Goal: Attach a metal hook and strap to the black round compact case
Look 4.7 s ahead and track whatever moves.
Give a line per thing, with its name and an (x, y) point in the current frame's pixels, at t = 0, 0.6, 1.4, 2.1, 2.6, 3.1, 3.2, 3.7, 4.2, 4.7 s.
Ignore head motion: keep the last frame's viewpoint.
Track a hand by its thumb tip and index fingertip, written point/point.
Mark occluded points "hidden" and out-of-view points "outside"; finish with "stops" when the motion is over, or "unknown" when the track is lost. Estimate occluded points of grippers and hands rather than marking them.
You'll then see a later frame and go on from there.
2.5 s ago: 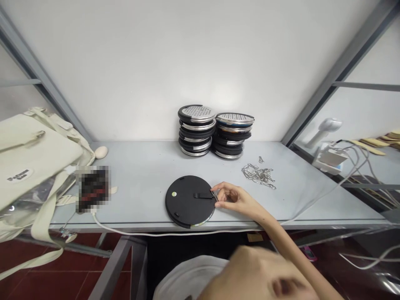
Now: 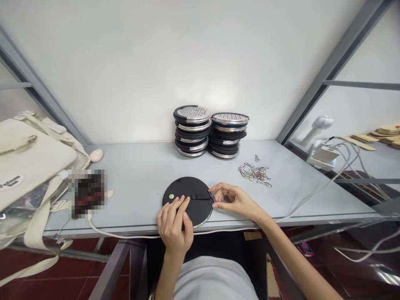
left hand: (184, 213)/(190, 198) (184, 214)/(190, 199) (184, 214)/(190, 200) (183, 215)/(189, 200) (184, 214)/(189, 200) (183, 214)/(189, 200) (183, 214)/(189, 200) (183, 214)/(189, 200) (185, 214)/(190, 200) (203, 213)/(192, 201)

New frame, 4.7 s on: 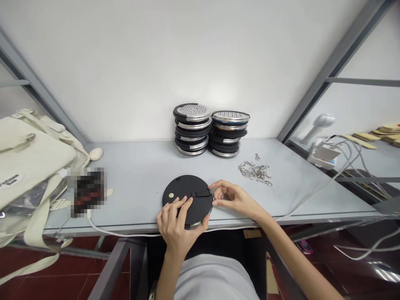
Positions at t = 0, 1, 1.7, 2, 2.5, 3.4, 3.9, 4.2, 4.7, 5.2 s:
right hand: (214, 204)/(209, 189) (215, 192)/(214, 196) (215, 194)/(212, 193) (215, 192)/(212, 191) (211, 190)/(208, 188) (214, 195)/(206, 186) (215, 196)/(208, 186) (216, 199)/(208, 186) (214, 199)/(209, 188) (213, 201)/(210, 189)

